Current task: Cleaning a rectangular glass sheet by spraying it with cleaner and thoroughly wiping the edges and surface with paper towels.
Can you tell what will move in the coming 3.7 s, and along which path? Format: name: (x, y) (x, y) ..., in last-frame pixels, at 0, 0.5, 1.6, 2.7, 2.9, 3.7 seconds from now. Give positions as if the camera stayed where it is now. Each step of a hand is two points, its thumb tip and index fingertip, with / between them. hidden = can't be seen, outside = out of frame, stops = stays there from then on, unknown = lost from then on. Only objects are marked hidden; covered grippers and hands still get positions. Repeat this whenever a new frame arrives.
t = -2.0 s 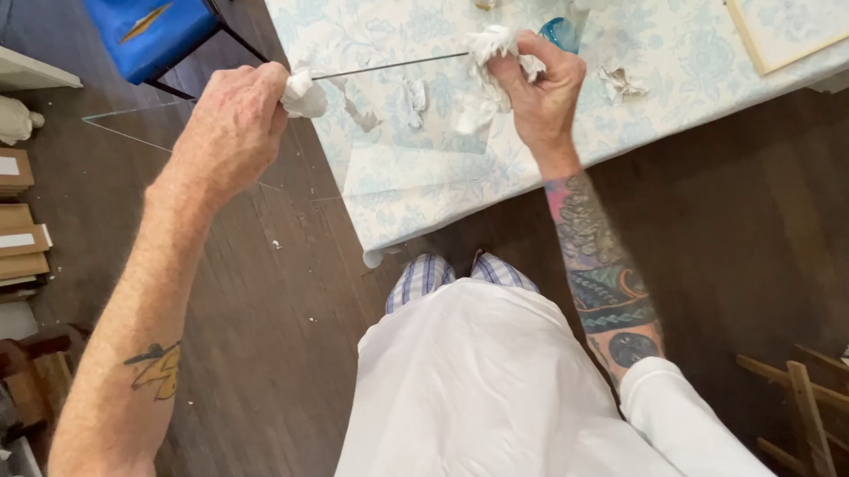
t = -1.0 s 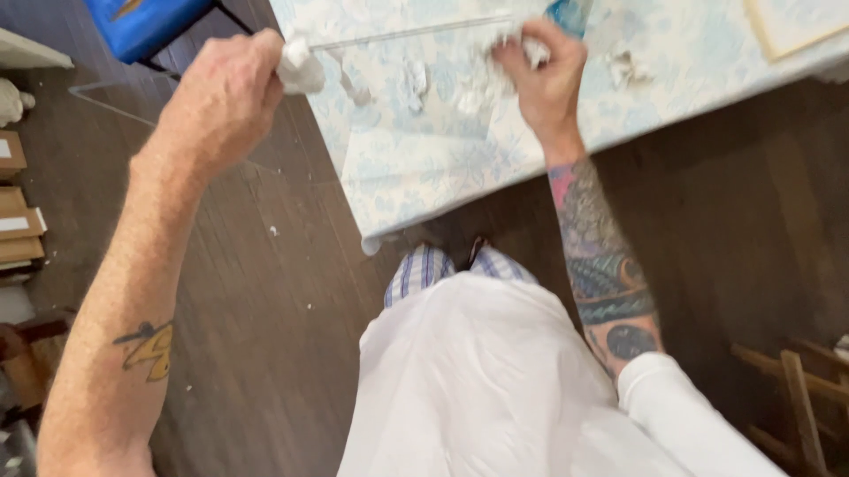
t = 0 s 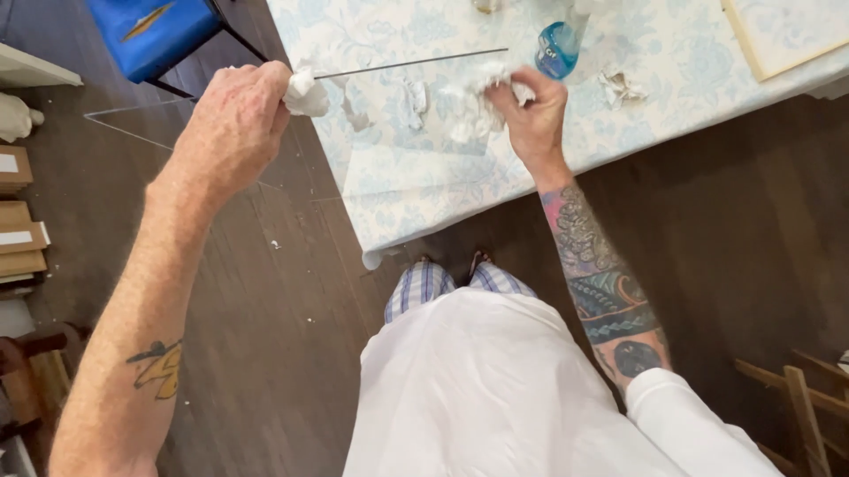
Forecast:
clear rectangular glass sheet: (334, 127) (339, 130) (361, 131) (338, 120) (338, 150) (346, 152)
white paper towel with torn tail: (305, 94) (307, 96) (302, 90) (159, 140) (215, 175) (222, 184)
wadded white paper towel: (478, 103) (486, 84) (488, 160) (624, 86) (592, 63) (511, 76)
left hand: (281, 103)/(279, 108) (275, 104)/(276, 110) (283, 98)/(278, 103) (146, 161)/(144, 150) (214, 199)/(215, 190) (217, 206)/(222, 198)
right hand: (487, 83)/(488, 85) (492, 54)/(497, 60) (484, 163)/(482, 146) (616, 91)/(617, 65) (593, 61)/(584, 42) (510, 83)/(520, 68)

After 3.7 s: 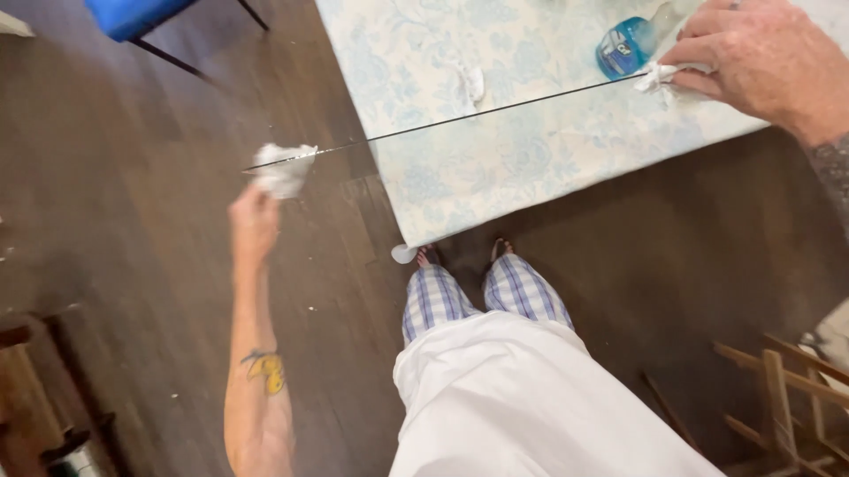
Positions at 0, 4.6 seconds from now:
clear rectangular glass sheet: (444, 143) (519, 99)
white paper towel with torn tail: (281, 170) (466, 70)
left hand: (276, 194)/(281, 186) (463, 66)/(456, 60)

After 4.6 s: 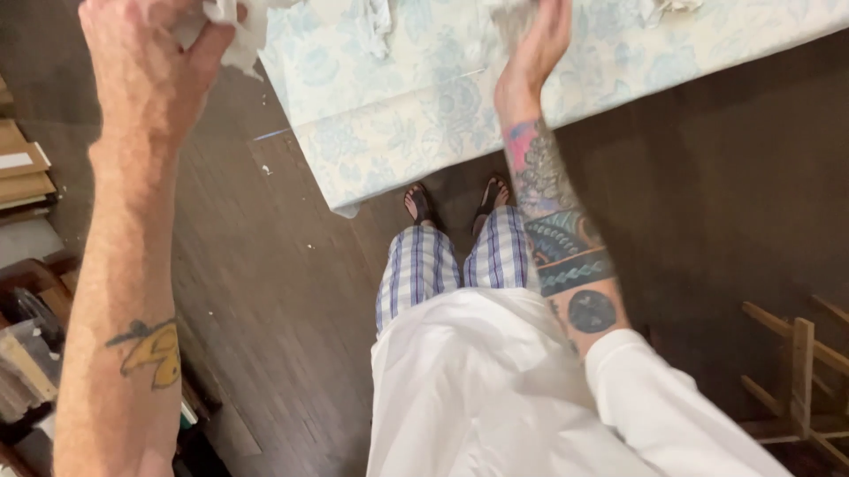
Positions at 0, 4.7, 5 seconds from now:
clear rectangular glass sheet: (338, 53) (374, 50) (373, 51)
white paper towel with torn tail: (239, 27) (265, 46) (264, 41)
wadded white paper towel: hidden (482, 9) (487, 35)
left hand: (237, 21)/(210, 18) (240, 32)/(232, 25) (238, 39)/(225, 63)

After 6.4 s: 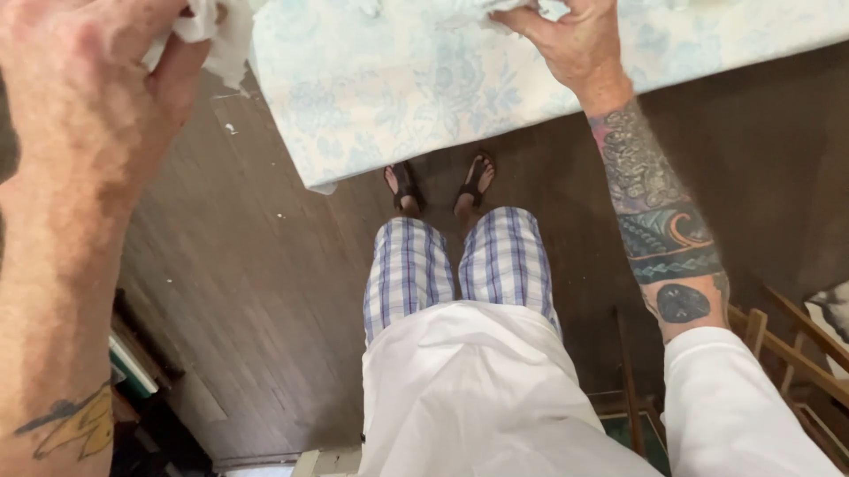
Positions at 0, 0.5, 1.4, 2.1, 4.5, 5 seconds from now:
clear rectangular glass sheet: (356, 40) (368, 44) (384, 48) (357, 69) (171, 163) (138, 181)
white paper towel with torn tail: (219, 34) (219, 35) (221, 24) (248, 50) outside outside
wadded white paper towel: (484, 9) (494, 10) (481, 16) (482, 59) hidden outside
left hand: (195, 13)/(194, 8) (199, 4)/(190, 29) (231, 7)/(189, 38) (244, 83)/(216, 63) outside outside
right hand: (491, 18)/(530, 27) (489, 21)/outside (486, 36)/(497, 26) (485, 65)/(488, 52) unknown

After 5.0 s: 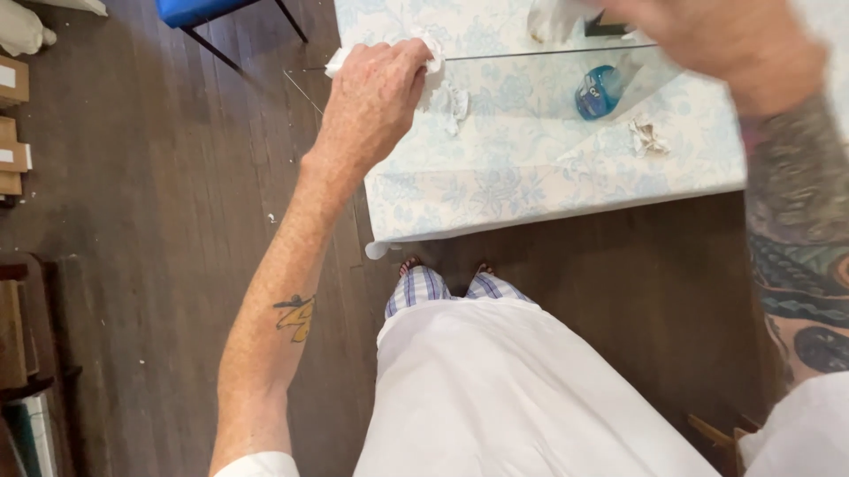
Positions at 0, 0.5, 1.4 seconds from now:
wadded white paper towel: (564, 13) (516, 48) (547, 57)
right hand: (537, 53)/(516, 10) (516, 63)/(492, 37) (539, 70)/(544, 48)

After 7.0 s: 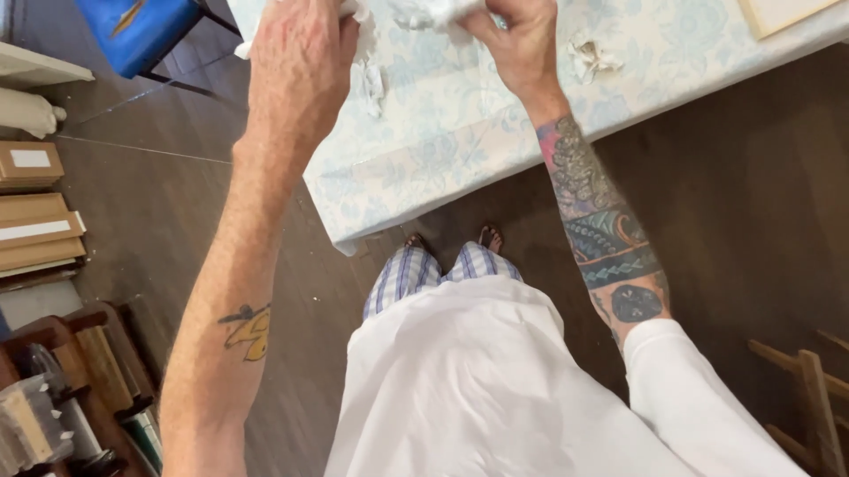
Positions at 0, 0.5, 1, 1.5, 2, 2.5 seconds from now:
clear rectangular glass sheet: (318, 99) (316, 89) (315, 81) (276, 76) (262, 46) (256, 51)
white paper towel with torn tail: (356, 20) (353, 4) (354, 8) (344, 31) (314, 49) (314, 46)
wadded white paper towel: (431, 13) (462, 40) (483, 58) (499, 71) hidden hidden
small white paper towel scrap: (373, 85) (373, 85) (373, 85) (373, 85) (374, 86) outside
stained crumpled paper towel: (594, 58) (594, 58) (594, 58) (594, 58) (511, 43) (418, 27)
left hand: (347, 18)/(340, 13) (349, 18)/(342, 13) (347, 16)/(338, 12) (366, 50)/(365, 65) (359, 29)/(360, 44) (358, 49)/(364, 47)

